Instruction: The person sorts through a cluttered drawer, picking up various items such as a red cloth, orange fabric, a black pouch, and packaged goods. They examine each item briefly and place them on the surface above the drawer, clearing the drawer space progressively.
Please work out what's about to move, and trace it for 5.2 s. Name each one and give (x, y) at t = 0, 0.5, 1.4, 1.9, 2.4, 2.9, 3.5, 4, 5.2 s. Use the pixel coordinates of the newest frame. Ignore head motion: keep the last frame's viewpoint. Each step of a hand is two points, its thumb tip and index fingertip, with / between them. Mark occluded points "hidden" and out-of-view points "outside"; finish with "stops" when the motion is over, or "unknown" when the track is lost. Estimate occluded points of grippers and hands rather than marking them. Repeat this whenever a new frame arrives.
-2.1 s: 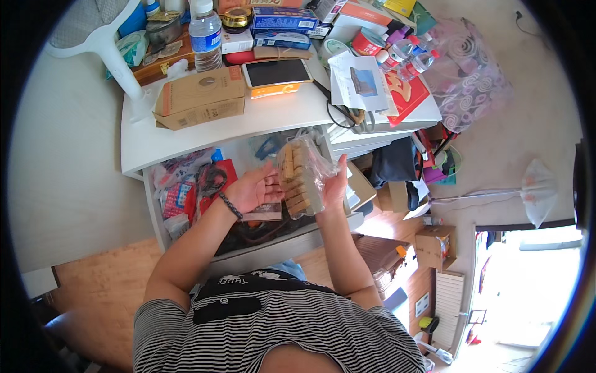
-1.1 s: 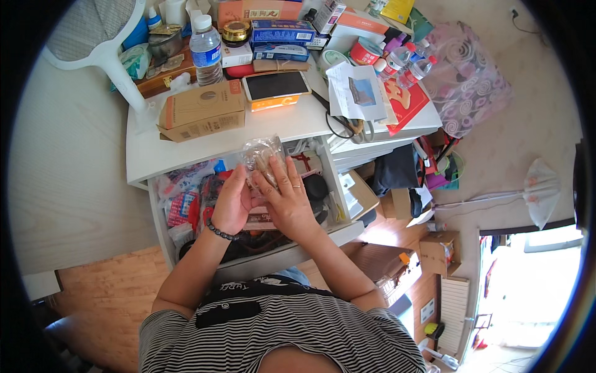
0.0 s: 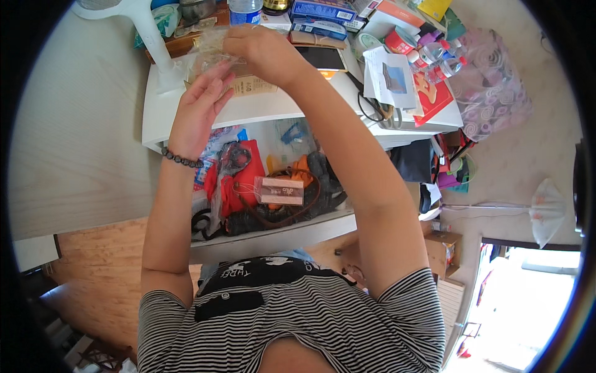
clear bag of wooden clothespins: (222, 56) (235, 53) stops
white plastic bag with red and blue contents: (220, 143) (216, 143) (219, 151) (392, 98) (367, 58) stops
scissors in clear plastic sleeve: (229, 170) (229, 170) (229, 170) (229, 170) (229, 170) (228, 167) (193, 152) (165, 93) (172, 81)
left hand: (215, 78)/(225, 66) (207, 156)/(200, 130) (212, 167)/(210, 156) (230, 104)/(227, 78) (216, 182)/(211, 169) (223, 193)/(213, 190) (177, 186)/(174, 176) (158, 135)/(153, 125) (202, 182)/(206, 173)
right hand: (237, 63)/(231, 56) (265, 154)/(260, 145) (234, 186)/(238, 138) (409, 111)/(408, 98) (387, 97)/(396, 88) (333, 143)/(335, 131) (314, 158)/(311, 152) (312, 157)/(309, 152) (285, 202)/(282, 177)

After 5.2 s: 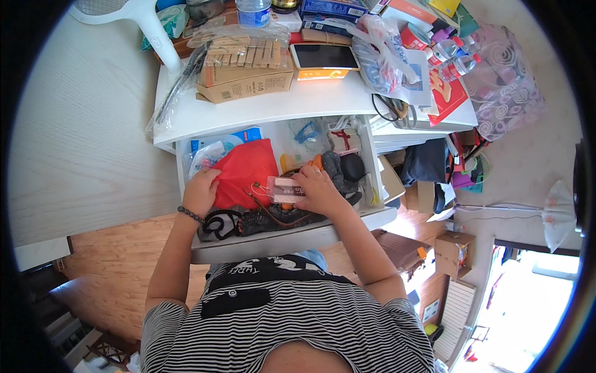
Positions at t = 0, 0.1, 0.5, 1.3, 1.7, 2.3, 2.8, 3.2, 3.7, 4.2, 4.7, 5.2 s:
pink and white product tag: (287, 190) (290, 185) (307, 158) (304, 165) (332, 178) (338, 173) (295, 155) (276, 153) (267, 166) (320, 156) (321, 163) (314, 175)
red cloth bag: (244, 173) (244, 172) (251, 173) (227, 179) stops
left hand: (215, 182)/(219, 173) (213, 180)/(216, 170) (226, 177)/(227, 158) (302, 139)/(305, 137) (306, 135)/(319, 142) (298, 135)/(311, 139) (266, 148)/(280, 143) (240, 153)/(256, 146) (241, 161)/(249, 151) (243, 148)/(295, 136) (292, 167)/(305, 130) (294, 140)/(306, 131)
right hand: (298, 202)/(296, 177) (297, 197)/(299, 173) (315, 167)/(317, 155) (312, 177)/(307, 172) (330, 168)/(332, 161) (337, 167)/(339, 160) (305, 167)/(304, 170) (273, 172)/(272, 167) (290, 167)/(283, 161) (290, 207)/(282, 186) (348, 165)/(355, 146) (326, 198)/(318, 190)

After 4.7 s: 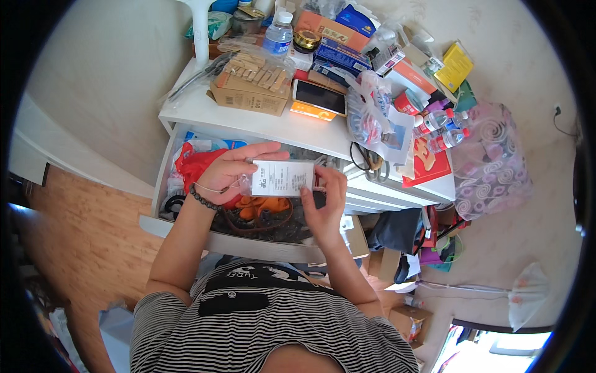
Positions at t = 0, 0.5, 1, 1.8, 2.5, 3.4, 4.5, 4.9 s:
pink and white product tag: (283, 178) (275, 189) (277, 189) (276, 185) (290, 135) (319, 89) stops
brown leather strap: (256, 228) (256, 228) (256, 228) (256, 228) (256, 228) (224, 208) (387, 124) (393, 97)
red cloth bag: (197, 166) (197, 166) (197, 166) (197, 166) (197, 166) (222, 177) (214, 152) (231, 164)
left hand: (256, 167)/(278, 145) (267, 150)/(280, 148) (267, 145)/(281, 156) (260, 141)/(280, 157) (244, 153)/(254, 148) (199, 187)/(197, 168) (185, 140)/(199, 133) (202, 150)/(214, 141)
right hand: (307, 188)/(316, 172) (278, 212)/(274, 204) (279, 213)/(275, 205) (279, 209)/(275, 201) (302, 152)/(300, 143) (236, 226)/(238, 206) (388, 142)/(401, 123) (387, 115)/(390, 105)

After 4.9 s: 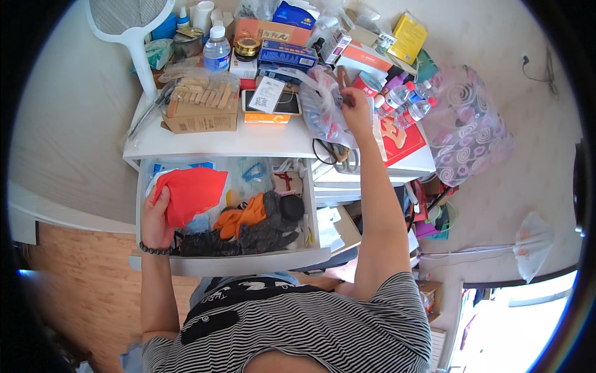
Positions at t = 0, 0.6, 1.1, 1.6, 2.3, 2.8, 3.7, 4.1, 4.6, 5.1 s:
red cloth bag: (191, 193) (286, 176) (360, 85) (362, 101) stops
orange rubber gloves: (241, 216) (241, 216) (241, 216) (241, 216) (228, 194) (232, 186) hidden hidden hidden hidden
dark gray fabric gloves: (268, 227) (268, 227) (268, 227) (268, 227) (269, 205) (284, 196) (382, 125) (388, 135) stops
round black pouch: (292, 207) (292, 207) (292, 207) (292, 207) (292, 207) (292, 207) (292, 207) (288, 208) (307, 198) (375, 143)
left hand: (163, 185)/(173, 173) (262, 173)/(269, 159) (215, 158)/(221, 146) (199, 211)/(202, 205) (223, 201)/(226, 195) (228, 195)/(232, 177) (247, 210)/(248, 199) (281, 213)/(274, 205) (282, 208)/(283, 190) (236, 194)/(236, 187)
right hand: (341, 102)/(341, 91) (297, 180)/(299, 145) (356, 110)/(364, 100) (354, 138)/(372, 125) (284, 215)/(281, 203) (301, 189)/(281, 184) (375, 143)/(390, 129) (333, 181)/(333, 177) (310, 210)/(319, 191) (367, 152)/(374, 141)

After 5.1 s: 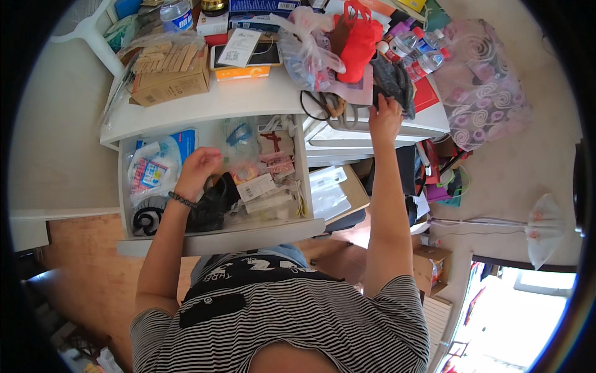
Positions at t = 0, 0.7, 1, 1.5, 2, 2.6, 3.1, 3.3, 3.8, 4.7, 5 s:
small knotted clear plastic bag: (275, 123) (270, 124) (268, 125) (278, 131) (281, 138) (388, 107) (394, 66) (395, 72) stops
card stack tied with red ribbon: (275, 143) (275, 143) (265, 161) (271, 160) (254, 166) (214, 175) (242, 159) (259, 158) (278, 172) (275, 84) (269, 82)
small pink translucent packet: (277, 165) (277, 165) (277, 165) (277, 165) (255, 187) (193, 159) (213, 149) (242, 146) (281, 143) (324, 146) (312, 116)
left hand: (220, 161)/(221, 154) (241, 169)/(243, 149) (256, 175)/(250, 153) (267, 175)/(263, 147) (246, 186)/(243, 155) (199, 179)/(211, 155) (223, 166)/(232, 137) (246, 161)/(254, 151) (266, 163)/(268, 155) (271, 97)/(274, 70) (241, 171)/(247, 156)
right hand: (373, 108)/(381, 95) (279, 133)/(276, 120) (279, 127)/(278, 122) (292, 120)/(292, 114) (289, 129)/(292, 119) (422, 83)/(426, 68) (384, 72)/(398, 56) (372, 98)/(389, 81) (300, 138)/(295, 131) (327, 142)/(326, 136) (324, 124)/(323, 121)

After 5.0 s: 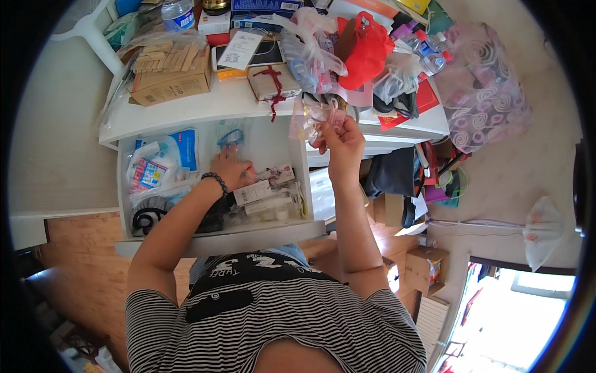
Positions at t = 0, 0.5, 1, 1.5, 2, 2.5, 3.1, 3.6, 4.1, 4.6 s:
small pink translucent packet: (314, 118) (283, 50) (255, 51) (255, 51) (255, 51) (255, 51) (255, 51) (255, 51) (255, 51) hidden
clear package with blue tubing: (231, 139) (208, 155) (198, 162) (197, 164) (188, 162) (188, 155) (186, 152) (186, 152) (206, 122) (260, 47)
left hand: (241, 171)/(247, 156) (189, 159)/(188, 155) (161, 160)/(162, 150) (157, 155)/(166, 141) (161, 194)/(173, 193) (151, 175)/(158, 164) (141, 163)/(147, 155) (139, 158)/(144, 155) (144, 165)/(152, 149) (134, 178)/(137, 168)
right hand: (326, 126)/(325, 123) (294, 65)/(294, 49) (243, 146)/(248, 128) (228, 155)/(226, 143) (233, 148)/(225, 135) (226, 152)/(228, 135) (228, 154)/(226, 142) (229, 155)/(228, 144) (247, 125)/(248, 109) (284, 81)/(298, 62)

